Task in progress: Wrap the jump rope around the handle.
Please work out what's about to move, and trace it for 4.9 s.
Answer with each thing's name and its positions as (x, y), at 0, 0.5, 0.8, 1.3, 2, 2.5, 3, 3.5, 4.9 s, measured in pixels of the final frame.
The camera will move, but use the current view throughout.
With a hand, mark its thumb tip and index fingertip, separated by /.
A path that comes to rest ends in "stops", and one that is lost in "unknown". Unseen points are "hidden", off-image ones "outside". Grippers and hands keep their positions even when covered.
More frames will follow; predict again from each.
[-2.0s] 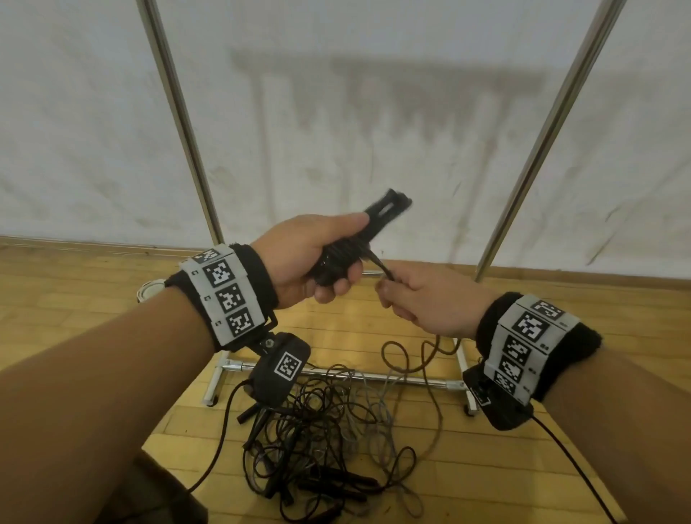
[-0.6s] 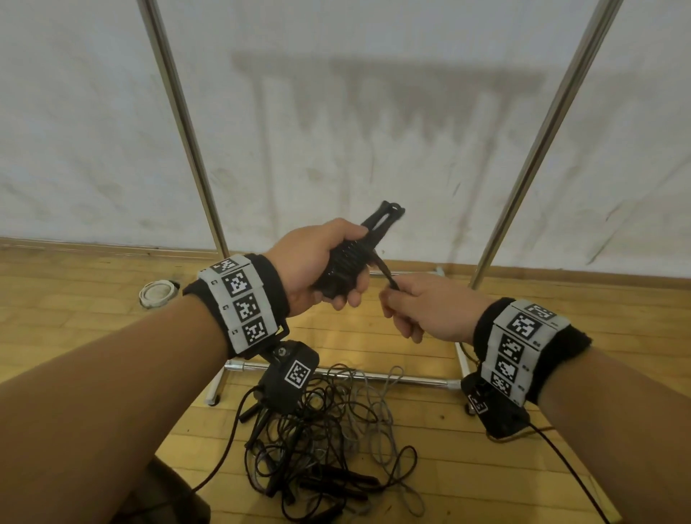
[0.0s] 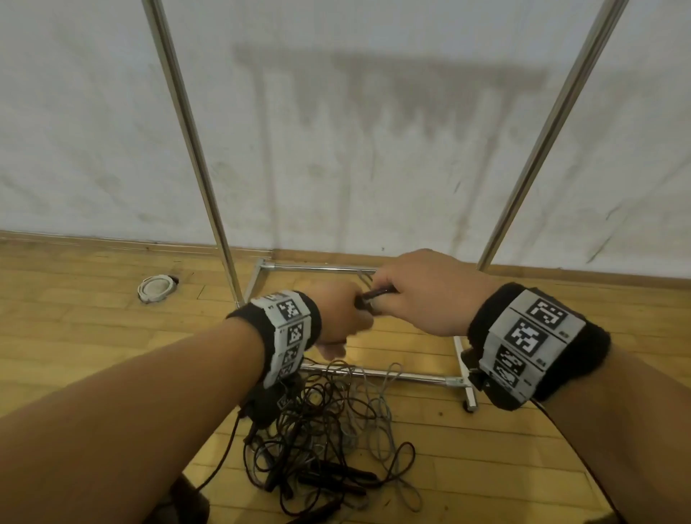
black jump rope: (367, 299) (341, 251) (337, 247) (370, 351) (344, 256) (336, 239) (404, 354) (359, 295) (396, 368)
left hand: (364, 319)/(359, 323) (370, 233)/(353, 245) (353, 220)/(351, 239) (392, 356)/(377, 361) (356, 259)/(354, 258) (355, 199)/(369, 240) (403, 373)/(381, 349) (358, 308)/(346, 320) (395, 394)/(376, 379)
right hand: (370, 296)/(384, 310) (379, 277)/(381, 299) (377, 279)/(379, 299) (379, 320)/(386, 323) (383, 273)/(379, 281) (363, 306)/(366, 321) (388, 301)/(391, 316) (367, 298)/(374, 308) (383, 310)/(396, 321)

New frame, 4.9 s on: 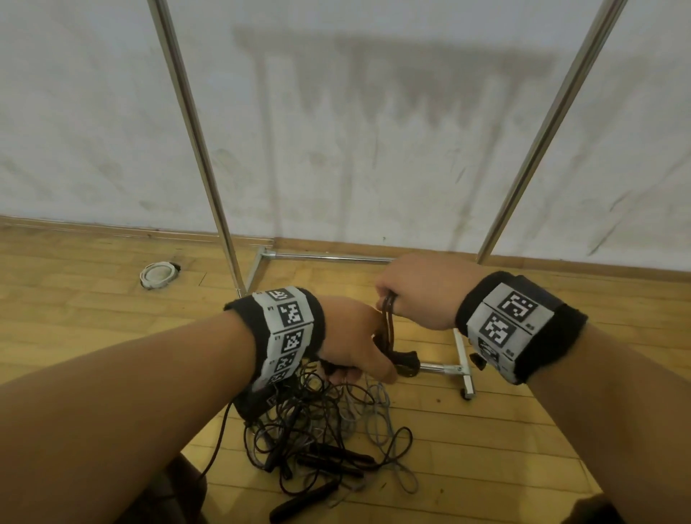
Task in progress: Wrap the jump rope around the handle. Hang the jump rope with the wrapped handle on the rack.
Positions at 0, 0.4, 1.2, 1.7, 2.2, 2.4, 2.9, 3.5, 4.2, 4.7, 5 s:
black jump rope: (393, 351) (349, 243) (346, 252) (392, 323) (344, 276) (346, 273) (343, 273) (335, 270) (360, 241) (343, 256) (341, 264)
left hand: (392, 376)/(373, 362) (361, 246)/(356, 259) (379, 214)/(379, 254) (394, 336)/(373, 339) (384, 237)/(379, 255) (381, 231)/(378, 250) (377, 229)/(376, 248) (369, 234)/(367, 249) (375, 257)/(370, 255) (369, 236)/(372, 236) (376, 239)/(376, 239)
right hand: (382, 294)/(394, 305) (370, 246)/(375, 255) (409, 237)/(401, 263) (370, 283)/(377, 286) (394, 219)/(381, 208) (398, 221)/(392, 213) (389, 244)/(387, 233) (389, 222)/(379, 211) (382, 206)/(369, 197) (389, 223)/(389, 215) (381, 227)/(379, 210)

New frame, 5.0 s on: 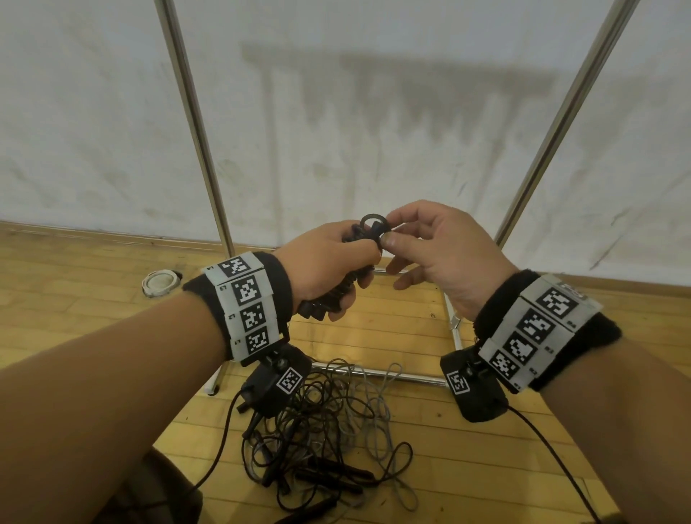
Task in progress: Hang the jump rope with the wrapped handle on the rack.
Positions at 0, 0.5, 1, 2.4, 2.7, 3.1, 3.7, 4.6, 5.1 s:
black jump rope: (343, 279) (348, 270) (349, 273) (350, 276) (351, 276) (347, 277) (357, 270) (353, 250) (362, 260)
left hand: (378, 254)/(378, 255) (379, 204)/(373, 256) (377, 213)/(372, 260) (371, 222)/(378, 257) (372, 224)/(380, 248) (369, 228)/(379, 248) (379, 223)/(385, 248) (373, 273)/(376, 242) (362, 270)/(360, 265)
right hand: (383, 242)/(382, 226) (381, 234)/(380, 222) (378, 236)/(378, 219) (388, 230)/(374, 210) (387, 229)/(377, 215) (387, 225)/(377, 204) (393, 233)/(385, 219) (386, 231)/(380, 217) (387, 244)/(385, 239)

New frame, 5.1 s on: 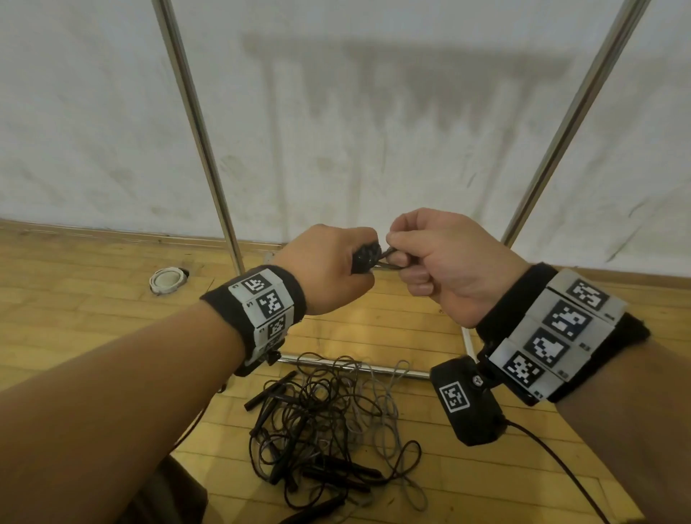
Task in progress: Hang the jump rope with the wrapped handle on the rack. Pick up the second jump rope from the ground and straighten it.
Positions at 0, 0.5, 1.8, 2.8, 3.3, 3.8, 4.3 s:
black jump rope: (366, 257) (380, 249) (420, 197) outside outside outside outside
left hand: (367, 268)/(365, 263) (404, 260)/(397, 234) (459, 95)/(451, 124) outside outside outside (501, 71)/(501, 85)
right hand: (393, 241)/(390, 236) (425, 217)/(427, 209) (471, 118)/(453, 124) outside outside outside (567, 3)/(558, 28)

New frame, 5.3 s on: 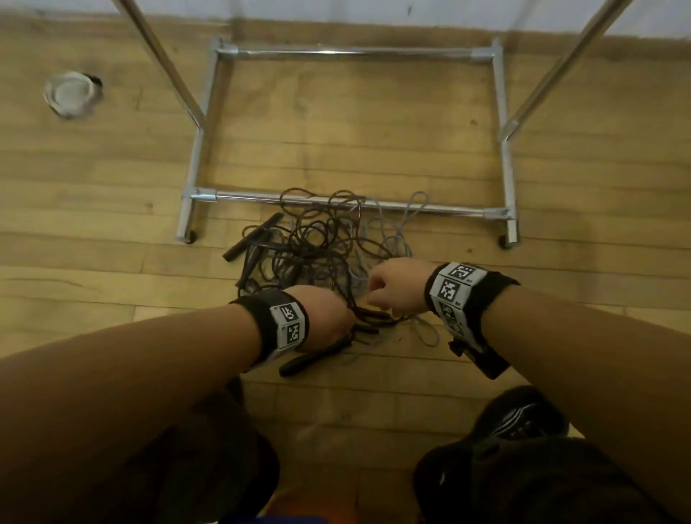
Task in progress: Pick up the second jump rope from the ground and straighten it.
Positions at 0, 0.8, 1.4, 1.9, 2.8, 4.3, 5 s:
black jump rope with long handles: hidden (381, 304) (387, 275) (363, 296) hidden outside outside
left hand: (340, 327)/(338, 328) (375, 303)/(374, 302) (370, 199)/(359, 206) (386, 225)/(375, 240) unknown
right hand: (365, 294)/(375, 304) (394, 291)/(388, 292) (382, 279)/(374, 275) (374, 282)/(358, 274) (488, 177)/(483, 245) outside (545, 21)/(546, 40)

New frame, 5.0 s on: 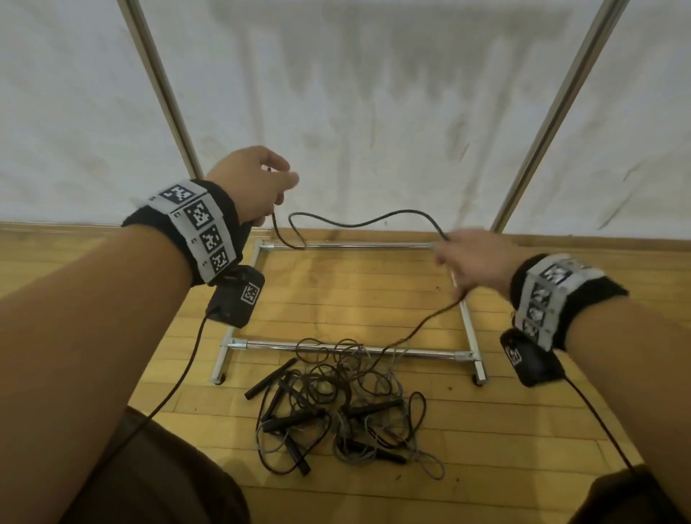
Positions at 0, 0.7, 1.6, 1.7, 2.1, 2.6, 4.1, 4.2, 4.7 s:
black jump rope with long handles: (356, 225) (362, 273) (367, 271) (375, 244) (365, 258) (334, 173) (391, 302) (375, 294) (367, 225)
left hand: (294, 174)/(292, 174) (394, 238)/(379, 248) (320, 205)/(321, 200) (344, 202)/(348, 195) (391, 212)/(377, 231) (244, 78)/(247, 98) (328, 219)/(324, 218) (372, 226)/(370, 223) (355, 153)/(352, 178)
right hand: (430, 264)/(435, 269) (404, 243)/(403, 257) (424, 179)/(422, 220) (438, 138)/(428, 182) (405, 206)/(403, 236) (428, 271)/(440, 296) (449, 232)/(456, 274) (432, 245)/(434, 266) (433, 239)/(437, 260)

